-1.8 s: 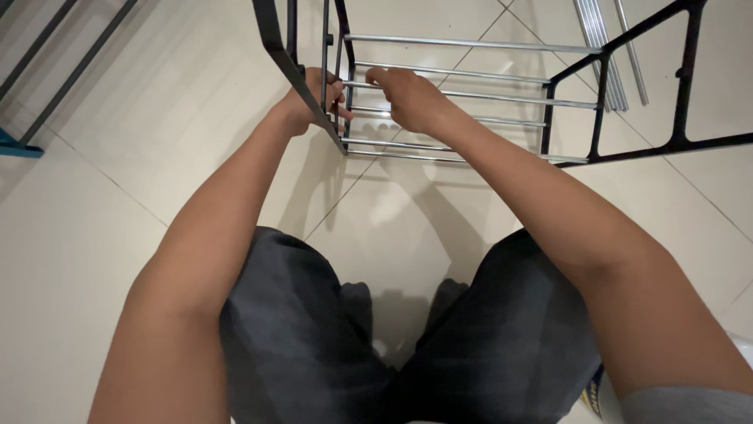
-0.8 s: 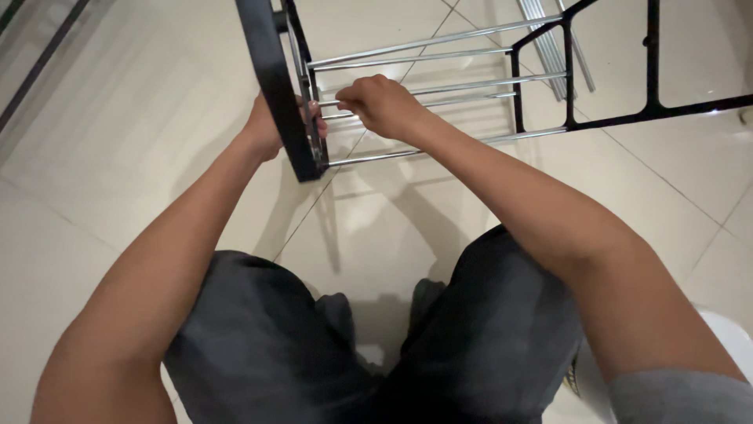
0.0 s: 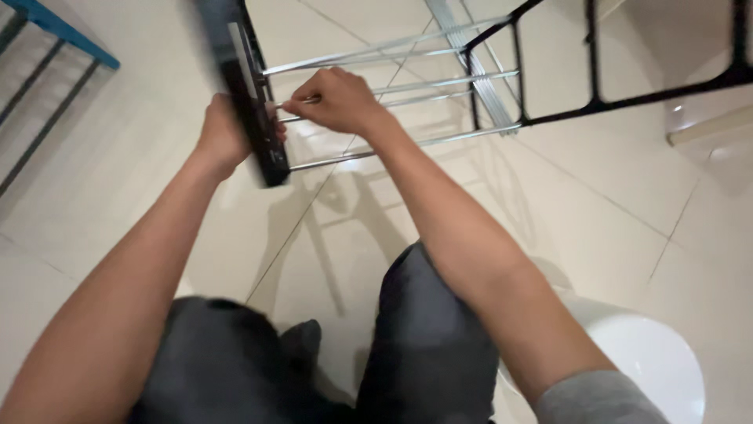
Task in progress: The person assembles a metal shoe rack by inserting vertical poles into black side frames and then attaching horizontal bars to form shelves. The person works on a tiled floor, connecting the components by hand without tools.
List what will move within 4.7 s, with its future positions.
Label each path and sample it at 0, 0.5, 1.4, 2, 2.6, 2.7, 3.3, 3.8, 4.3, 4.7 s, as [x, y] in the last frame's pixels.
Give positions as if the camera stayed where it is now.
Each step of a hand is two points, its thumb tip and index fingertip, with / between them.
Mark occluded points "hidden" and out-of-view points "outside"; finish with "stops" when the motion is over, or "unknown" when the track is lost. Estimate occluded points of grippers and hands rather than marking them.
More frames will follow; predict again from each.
black-framed shoe rack with metal bars: [406, 94] [426, 76] [440, 80] [426, 72] [411, 88] [410, 96] [416, 109] [395, 113] [407, 114] [411, 116]
left hand: [270, 103]/[280, 119] [288, 86]/[290, 92] [318, 47]/[319, 65] [296, 44]/[297, 58] [292, 35]/[293, 31] [297, 38]/[301, 42] [296, 67]/[307, 73] [284, 77]/[288, 85] [287, 86]/[292, 89] [275, 88]/[283, 73]
right hand: [295, 105]/[304, 105] [305, 82]/[311, 82] [323, 57]/[338, 66] [296, 55]/[313, 62] [299, 80]/[308, 81] [297, 85]/[305, 88] [303, 110]/[314, 113] [290, 114]/[302, 117] [284, 85]/[285, 70] [300, 76]/[291, 71]

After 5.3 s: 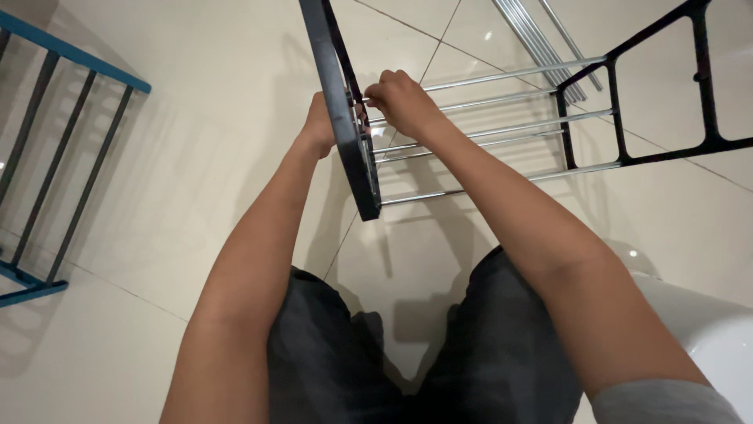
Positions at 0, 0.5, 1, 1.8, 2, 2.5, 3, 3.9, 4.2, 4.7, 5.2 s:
black-framed shoe rack with metal bars: [488, 132] [489, 131] [465, 115] [404, 103] [401, 98] [403, 115] [396, 50] [367, 56] [386, 74] [378, 75] [373, 74]
left hand: [359, 107]/[360, 106] [357, 100]/[355, 96] [322, 72]/[336, 76] [300, 121]/[301, 121] [304, 121]/[303, 120] [299, 129]/[300, 125] [379, 168]/[379, 161] [362, 97]/[370, 118] [337, 87]/[338, 101] [327, 84]/[325, 98] [332, 85]/[331, 97]
right hand: [371, 101]/[368, 98] [380, 97]/[381, 98] [378, 85]/[374, 57] [544, 93]/[534, 95] [531, 78]/[525, 75] [523, 120]/[522, 104] [515, 65]/[516, 47] [432, 44]/outside [437, 24]/outside [429, 41]/[438, 31] [332, 40]/[353, 56]

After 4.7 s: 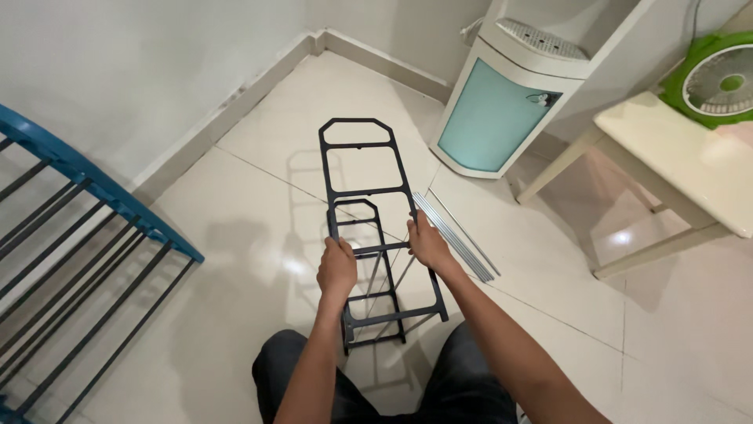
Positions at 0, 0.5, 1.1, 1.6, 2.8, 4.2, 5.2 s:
black-framed shoe rack with metal bars: [376, 239] [374, 238] [375, 236] [376, 243] [381, 246] [371, 230] [360, 206]
silver metal rod: [465, 232] [465, 232] [465, 232] [465, 232] [465, 232] [465, 232] [446, 233]
left hand: [344, 241]/[339, 250] [347, 242]/[342, 250] [344, 242]/[340, 249] [343, 240]/[341, 250] [347, 239]/[345, 252] [382, 289]/[386, 281] [373, 280]/[375, 274]
right hand: [409, 224]/[413, 219] [354, 217]/[362, 227] [348, 222]/[356, 231] [408, 212]/[422, 192] [418, 219]/[417, 212] [444, 277]/[440, 277] [475, 271]/[475, 268]

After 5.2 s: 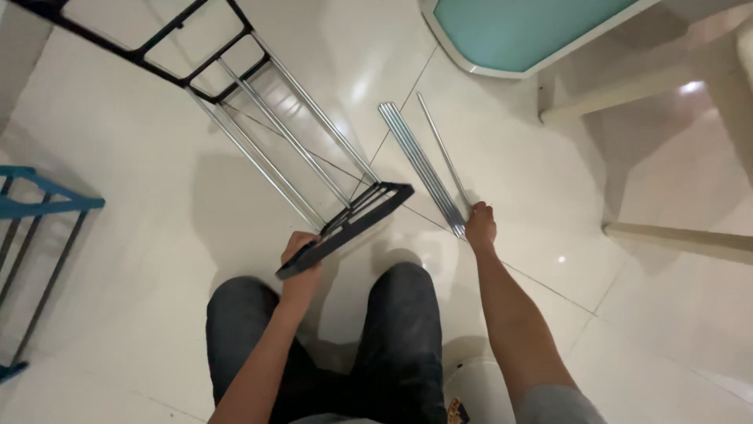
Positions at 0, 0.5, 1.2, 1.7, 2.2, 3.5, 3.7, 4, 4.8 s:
black-framed shoe rack with metal bars: [288, 147] [287, 146] [255, 242] [250, 257] [248, 243] [250, 228] [257, 225] stops
silver metal rod: [445, 153] [500, 122] [402, 165] [418, 195] [273, 264] [274, 247] [280, 246] [291, 234] [277, 242]
left hand: [314, 250]/[316, 244] [343, 234]/[342, 228] [192, 275]/[170, 265] [181, 272]/[167, 258] [132, 244]/[108, 223] [139, 244]/[137, 232] [139, 249]/[142, 235] [144, 259]/[149, 241] [288, 281]/[285, 262]
right hand: [470, 213]/[471, 209] [440, 249]/[449, 239] [400, 292]/[416, 280] [422, 316]/[432, 297] [345, 316]/[341, 305] [333, 285]/[332, 275] [333, 276]/[333, 267] [343, 254]/[338, 251] [389, 258]/[415, 248]

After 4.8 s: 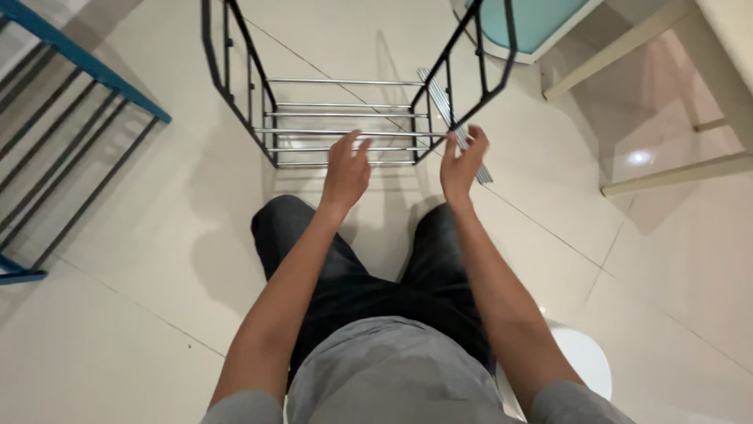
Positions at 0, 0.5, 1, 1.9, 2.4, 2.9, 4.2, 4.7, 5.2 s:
black-framed shoe rack with metal bars: [351, 108] [341, 116] [339, 117] [337, 123] [333, 123] [335, 127] [357, 114] stops
silver metal rod: [353, 133] [341, 136] [340, 134] [341, 142] [339, 141] [341, 147] [371, 130] stops
silver metal rod: hidden hidden hidden hidden hidden hidden [444, 127] [454, 142] [608, 129]
left hand: [363, 162]/[366, 139] [378, 144]/[390, 138] [376, 140]/[389, 133] [377, 145]/[393, 133] [379, 143]/[391, 132] [379, 148]/[391, 133] [355, 196]/[354, 190] [352, 193]/[350, 187] [272, 135]/[242, 116]
right hand: [447, 136]/[466, 128] [452, 127]/[449, 123] [449, 129]/[446, 123] [449, 126]/[446, 125] [447, 125]/[443, 123] [440, 132]/[440, 130] [471, 181]/[478, 175] [474, 192]/[475, 191] [499, 178]/[506, 171]

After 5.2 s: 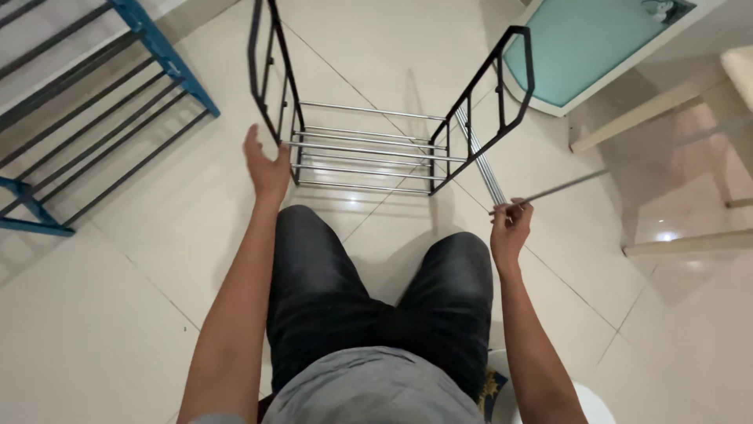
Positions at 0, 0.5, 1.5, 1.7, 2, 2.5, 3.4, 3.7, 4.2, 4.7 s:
black-framed shoe rack with metal bars: [371, 139] [359, 143] [366, 156] [368, 161] [366, 163] [366, 163] stops
silver metal rod: [376, 152] [361, 157] [365, 176] [366, 180] [368, 184] [366, 183] [365, 184] [365, 183] [361, 185] [362, 193]
silver metal rod: [618, 167] [415, 83] [356, 128] [367, 122] [373, 144] [375, 144] [372, 147] stops
left hand: [282, 144]/[257, 125] [274, 159]/[258, 136] [251, 144]/[255, 136] [252, 134]/[256, 132] [267, 131]/[268, 129] [267, 134]/[269, 130] [264, 131]/[267, 129] [264, 131]/[267, 127] [264, 131]/[267, 134] [272, 135]/[269, 140]
right hand: [501, 208]/[510, 202] [423, 161]/[420, 147] [434, 147]/[416, 133] [436, 146]/[424, 130] [445, 160]/[429, 146] [442, 160]/[426, 146] [441, 162]/[424, 150] [442, 166]/[423, 152] [438, 164]/[420, 151] [422, 157]/[421, 159]

